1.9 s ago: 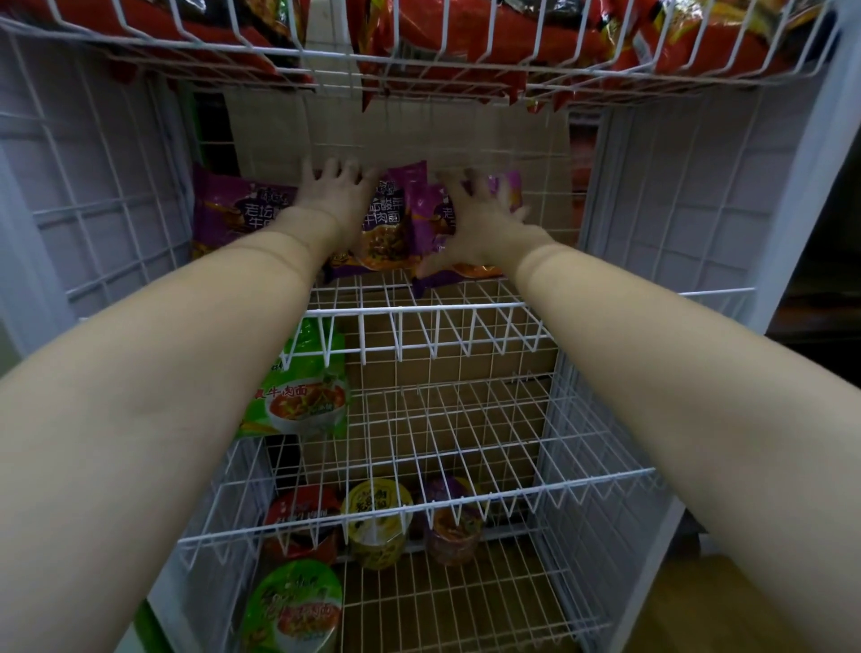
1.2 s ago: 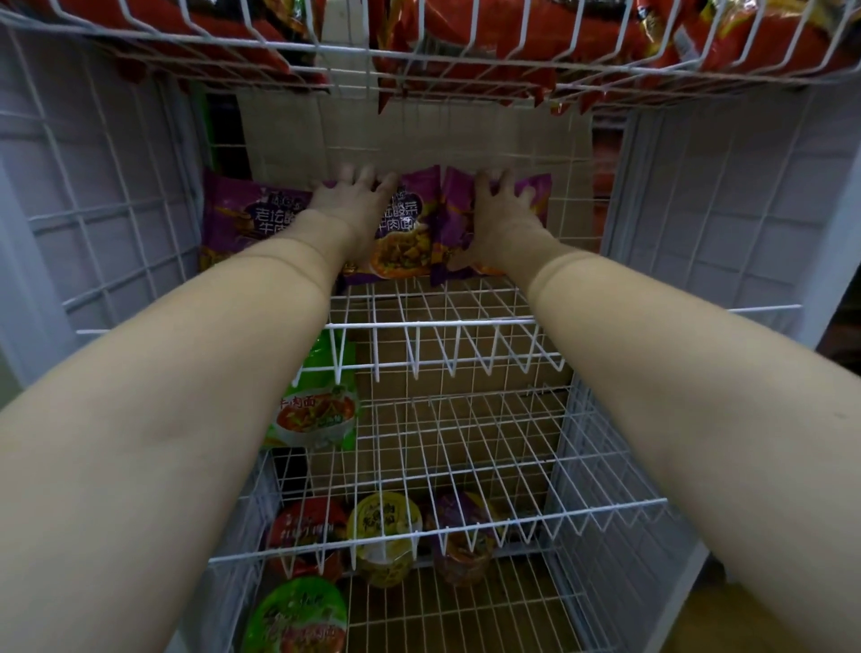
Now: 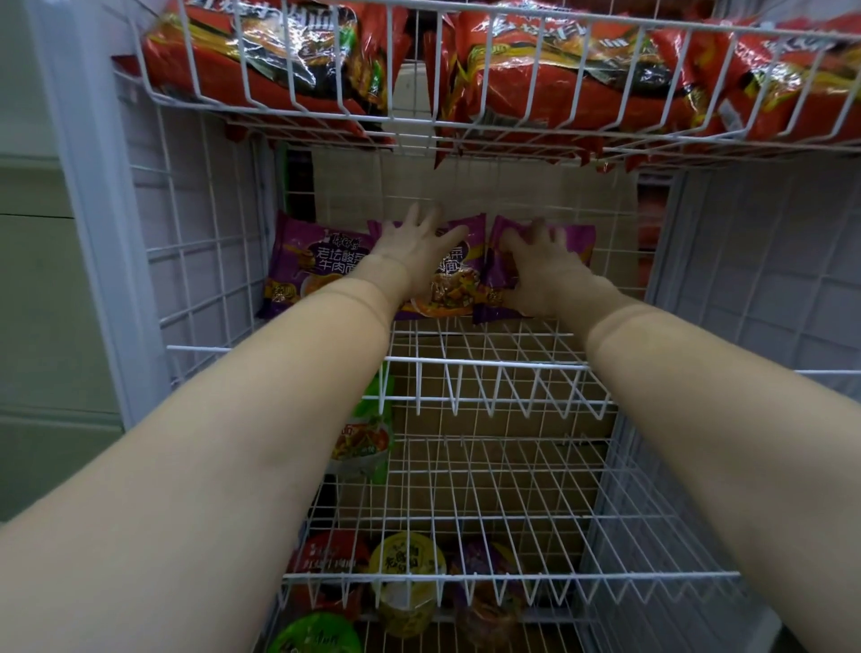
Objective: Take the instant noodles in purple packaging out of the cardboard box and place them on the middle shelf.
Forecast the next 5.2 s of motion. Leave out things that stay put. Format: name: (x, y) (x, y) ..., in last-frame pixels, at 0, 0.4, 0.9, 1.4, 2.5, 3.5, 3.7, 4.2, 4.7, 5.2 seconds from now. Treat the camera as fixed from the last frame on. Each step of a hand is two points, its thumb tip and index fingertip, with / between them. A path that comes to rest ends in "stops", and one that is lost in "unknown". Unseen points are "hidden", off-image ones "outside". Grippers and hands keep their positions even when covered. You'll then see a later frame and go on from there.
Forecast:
purple instant noodle packet: (430, 268) (429, 270) (432, 269) (431, 271) (404, 269) stops
purple instant noodle packet: (537, 272) (537, 271) (542, 267) (535, 274) (517, 265) (480, 287) stops
left hand: (417, 296)/(458, 226) (415, 296)/(461, 229) (423, 313)/(475, 259) (429, 277)/(453, 216) (392, 265)/(379, 216) (388, 230)/(387, 212) (389, 285)/(377, 230) (379, 281)/(382, 218) (404, 243)/(391, 206) (411, 271)/(411, 233)
right hand: (501, 297)/(505, 244) (511, 314)/(508, 306) (493, 324)/(498, 312) (506, 276)/(542, 226) (521, 251)/(539, 250) (493, 255)/(499, 265) (492, 251)/(512, 254) (489, 256)/(506, 261) (489, 254)/(509, 254) (485, 261)/(501, 250)

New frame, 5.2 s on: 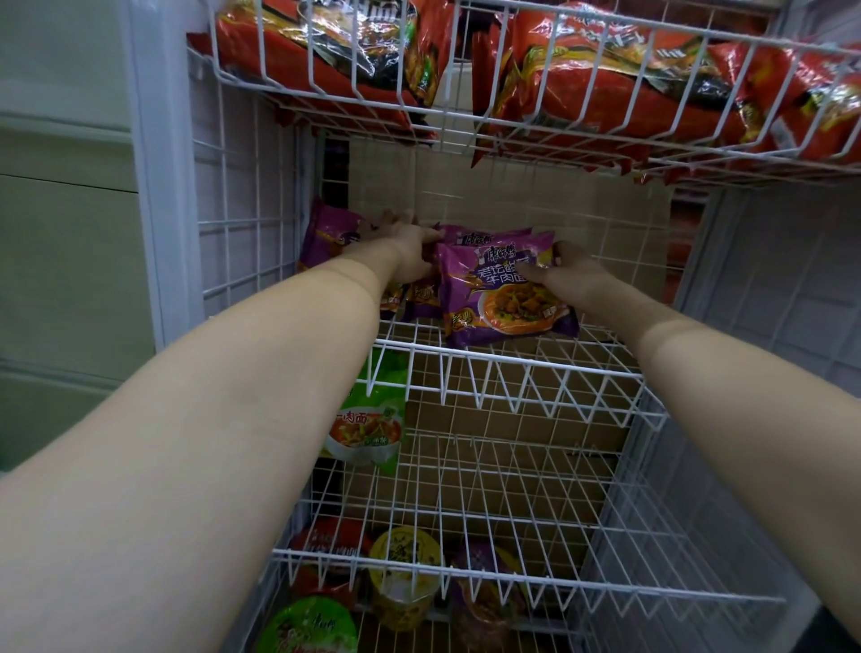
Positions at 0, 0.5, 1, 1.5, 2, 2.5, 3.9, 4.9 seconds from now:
purple instant noodle packet: (439, 267) (439, 267) (439, 267) (439, 267) (439, 267) (439, 267) (439, 267) (465, 251)
purple instant noodle packet: (503, 289) (501, 287) (502, 289) (501, 285) (493, 284) (492, 276) (359, 264) (354, 264)
left hand: (439, 267)/(441, 230) (412, 259)/(403, 213) (399, 271)/(393, 215) (407, 239)/(399, 216) (413, 219)/(402, 215) (480, 238)/(445, 228) (389, 311)/(370, 223) (392, 284)/(402, 221)
right hand: (514, 262)/(530, 253) (510, 258)/(525, 251) (513, 262)/(526, 260) (509, 268)/(519, 263) (504, 258)/(516, 255) (506, 254)/(516, 253) (393, 298)/(406, 283) (428, 290)/(471, 228)

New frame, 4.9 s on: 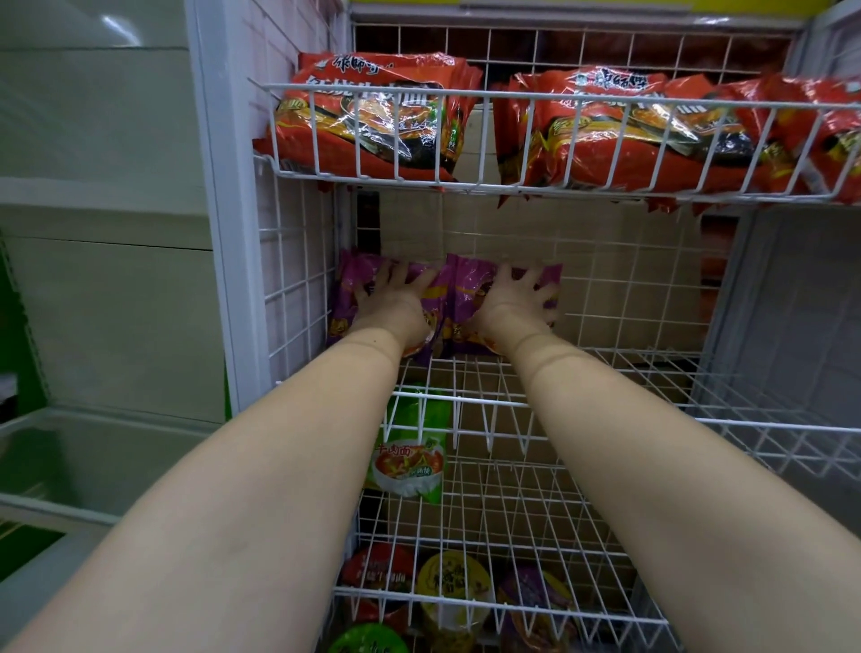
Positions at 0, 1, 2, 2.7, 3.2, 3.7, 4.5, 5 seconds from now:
left hand: (428, 324)/(434, 263) (426, 323)/(426, 262) (423, 327)/(418, 293) (425, 323)/(406, 323) (424, 319)/(407, 318) (441, 324)/(406, 288) (443, 343)/(432, 344) (436, 371)/(431, 364)
right hand: (462, 327)/(500, 264) (480, 334)/(500, 267) (473, 319)/(468, 319) (478, 347)/(490, 302) (477, 341)/(486, 298) (467, 337)/(477, 315) (456, 344)/(462, 335) (450, 371)/(454, 353)

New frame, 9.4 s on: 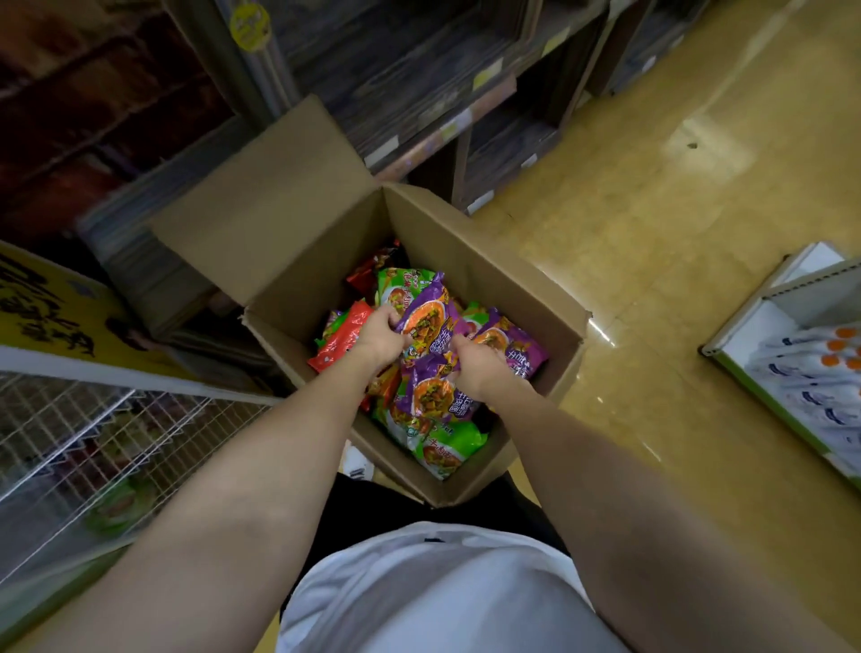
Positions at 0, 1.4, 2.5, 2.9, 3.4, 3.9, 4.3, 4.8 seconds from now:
purple instant noodle packet: (430, 324) (251, 397) (42, 566) (17, 539) outside outside outside outside
purple instant noodle packet: (439, 389) (297, 429) (65, 585) (59, 538) (34, 451) (41, 379) (44, 382) outside
left hand: (406, 343)/(394, 330) (233, 403)/(236, 398) (17, 603)/(11, 572) outside outside outside (19, 394)/outside outside
right hand: (450, 375)/(455, 352) (287, 433)/(319, 418) (60, 590)/(80, 572) (61, 544)/(74, 532) (29, 457)/(53, 435) (27, 381)/(57, 359) (24, 374)/(37, 359) outside

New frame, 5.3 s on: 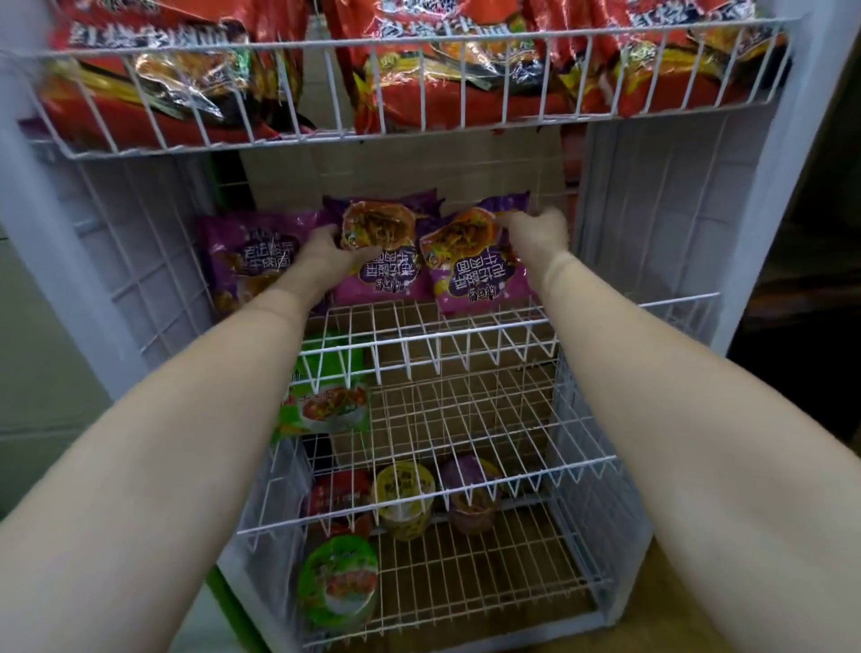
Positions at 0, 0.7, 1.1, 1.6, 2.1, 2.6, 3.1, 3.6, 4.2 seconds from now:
purple instant noodle packet: (383, 249) (382, 233) (367, 239) (370, 253) (379, 256) (382, 260) (380, 258) (364, 257) (364, 257)
purple instant noodle packet: (476, 256) (463, 240) (442, 233) (442, 240) (468, 208) (461, 256) (448, 258) (431, 257) (412, 263)
left hand: (393, 250)/(353, 237) (395, 261)/(352, 214) (363, 212)/(333, 194) (379, 258)/(347, 196) (382, 233)/(367, 202) (365, 250)/(371, 200) (376, 273)/(361, 203) (409, 238)/(399, 214) (380, 226)/(367, 218)
right hand: (495, 218)/(522, 217) (472, 241)/(521, 208) (451, 233)/(494, 198) (454, 271)/(483, 227) (479, 209)/(535, 170) (473, 228)/(484, 203) (462, 256)/(485, 209) (450, 251)/(453, 209) (434, 271)/(452, 255)

